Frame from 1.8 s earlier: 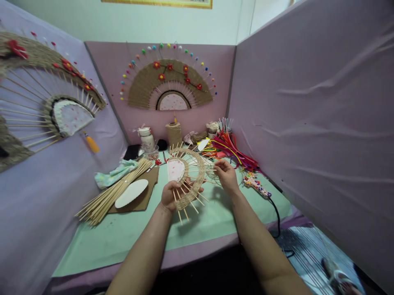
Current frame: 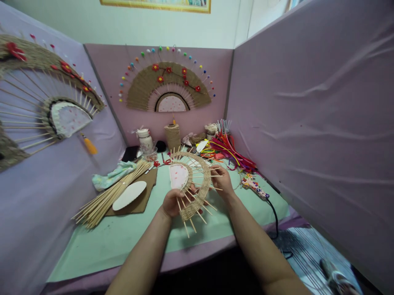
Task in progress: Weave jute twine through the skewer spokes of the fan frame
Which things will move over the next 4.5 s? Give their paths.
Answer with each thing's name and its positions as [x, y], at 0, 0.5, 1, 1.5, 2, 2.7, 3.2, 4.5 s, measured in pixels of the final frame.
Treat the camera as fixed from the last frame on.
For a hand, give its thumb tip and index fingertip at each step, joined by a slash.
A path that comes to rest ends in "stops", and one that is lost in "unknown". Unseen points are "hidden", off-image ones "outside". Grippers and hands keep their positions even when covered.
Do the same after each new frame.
woven skewer fan frame: [193, 182] [195, 179] [194, 179] [195, 187] [171, 185] [173, 186] stops
loose jute twine strand: [216, 172] [217, 173] [216, 174] [229, 176] [214, 174] [217, 175] [219, 175] [221, 175]
left hand: [184, 196]/[195, 191] [191, 198]/[197, 192] [190, 179]/[187, 175] [192, 174]/[193, 171] [170, 177]/[179, 165] [172, 175]/[177, 166] [180, 183]/[182, 170] [177, 179]/[180, 164]
right hand: [210, 169]/[210, 170] [211, 171]/[210, 165] [210, 169]/[210, 167] [200, 170]/[201, 170] [179, 166]/[180, 167] [186, 166]/[187, 167] [188, 164]/[190, 166] [191, 162]/[193, 160]

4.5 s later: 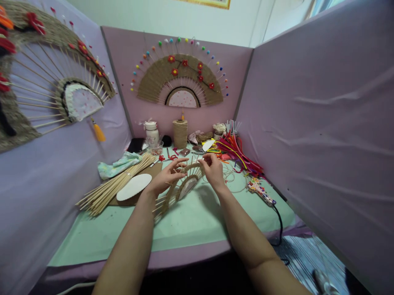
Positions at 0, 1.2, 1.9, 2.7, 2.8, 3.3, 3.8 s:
woven skewer fan frame: [182, 182] [196, 175] [191, 176] [200, 166] [198, 164] [192, 172] [192, 177]
loose jute twine strand: [230, 175] [238, 176] [239, 176] [233, 171] [231, 173] [226, 175] [223, 172]
left hand: [186, 175]/[189, 160] [190, 165]/[193, 158] [204, 171]/[212, 153] [207, 157]/[211, 151] [203, 150]/[208, 143] [205, 157]/[213, 156] [203, 171]/[211, 166]
right hand: [201, 159]/[202, 157] [213, 162]/[209, 160] [214, 165]/[208, 163] [226, 175]/[224, 177] [231, 174]/[228, 176] [245, 173]/[245, 167] [215, 182]/[218, 181]

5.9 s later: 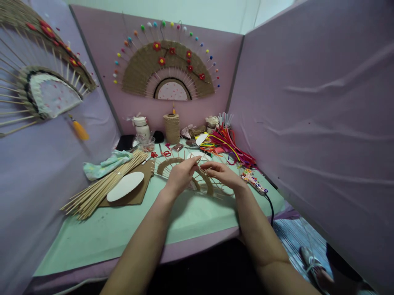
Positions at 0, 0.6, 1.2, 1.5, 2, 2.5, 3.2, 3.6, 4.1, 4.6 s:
loose jute twine strand: [220, 170] [216, 166] [214, 164] [213, 164] [214, 163] [216, 164] [216, 168] stops
left hand: [196, 166]/[201, 158] [192, 170]/[189, 174] [192, 174]/[190, 169] [191, 174]/[193, 166] [193, 175]/[198, 167] [194, 177]/[198, 168] [193, 178]/[199, 168] [191, 178]/[197, 167] [188, 176]/[193, 166] [186, 176]/[190, 165]
right hand: [206, 170]/[201, 167] [203, 176]/[199, 175] [202, 172]/[199, 171] [202, 169]/[199, 172] [205, 170]/[204, 172] [198, 175]/[200, 176] [203, 166]/[204, 165] [201, 177]/[205, 179] [200, 184]/[204, 186] [200, 191]/[205, 193]

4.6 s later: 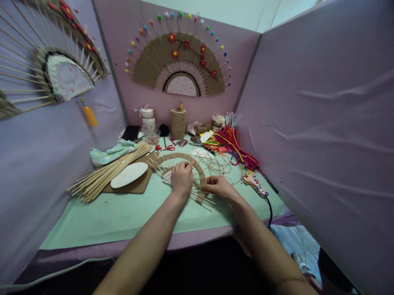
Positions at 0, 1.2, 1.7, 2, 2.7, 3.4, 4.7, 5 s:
woven skewer fan frame: [183, 173] [182, 170] [180, 168] [181, 167] [180, 168] [195, 176] [197, 183] [201, 183]
loose jute twine strand: [220, 167] [222, 169] [222, 170] [222, 169] [221, 170] [220, 188] [220, 197] [222, 199]
left hand: [189, 171]/[194, 161] [188, 165]/[190, 155] [185, 163]/[186, 152] [186, 163]/[187, 153] [186, 163]/[187, 153] [202, 174]/[209, 168] [206, 182]/[214, 177] [209, 185]/[216, 180]
right hand: [202, 187]/[206, 189] [204, 188]/[207, 186] [201, 191]/[205, 191] [201, 194]/[205, 191] [205, 192]/[208, 193] [210, 154]/[211, 152] [201, 161]/[206, 160] [199, 156]/[203, 157]

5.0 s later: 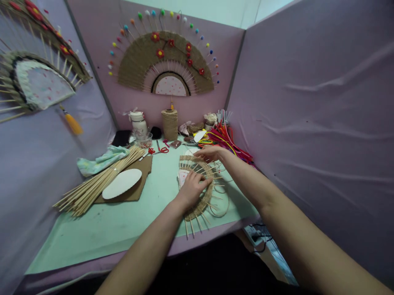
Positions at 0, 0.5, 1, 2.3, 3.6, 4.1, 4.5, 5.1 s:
woven skewer fan frame: [197, 184] [196, 185] [197, 185] [195, 196] [192, 193] [192, 194] [191, 196] [189, 193]
left hand: [205, 185]/[212, 180] [207, 186]/[212, 181] [208, 187]/[213, 182] [188, 167]/[187, 167] [174, 156]/[176, 151] [174, 158]/[172, 157] [169, 158]/[169, 158] [162, 158]/[166, 155]
right hand: [193, 157]/[197, 158] [191, 155]/[196, 155] [190, 157]/[190, 155] [176, 160]/[177, 155] [191, 161]/[194, 162] [191, 162]/[194, 164] [190, 163]/[194, 165] [207, 156]/[198, 167]

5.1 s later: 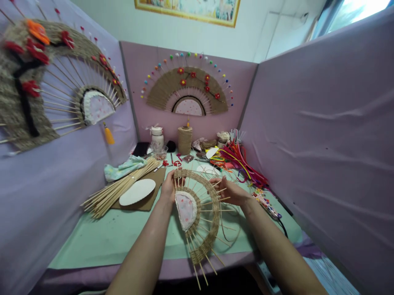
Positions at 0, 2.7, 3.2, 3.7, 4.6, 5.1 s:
woven skewer fan frame: [199, 210] hidden [194, 194] [196, 195] [206, 177] [204, 175]
loose jute twine strand: [229, 221] [228, 183] [228, 185] [229, 186] [236, 192] [236, 193]
right hand: [219, 174]/[209, 183] [231, 204]/[221, 199] [227, 193]/[218, 199] [226, 195]/[221, 200] [244, 191]/[243, 192] [241, 200]/[237, 199]

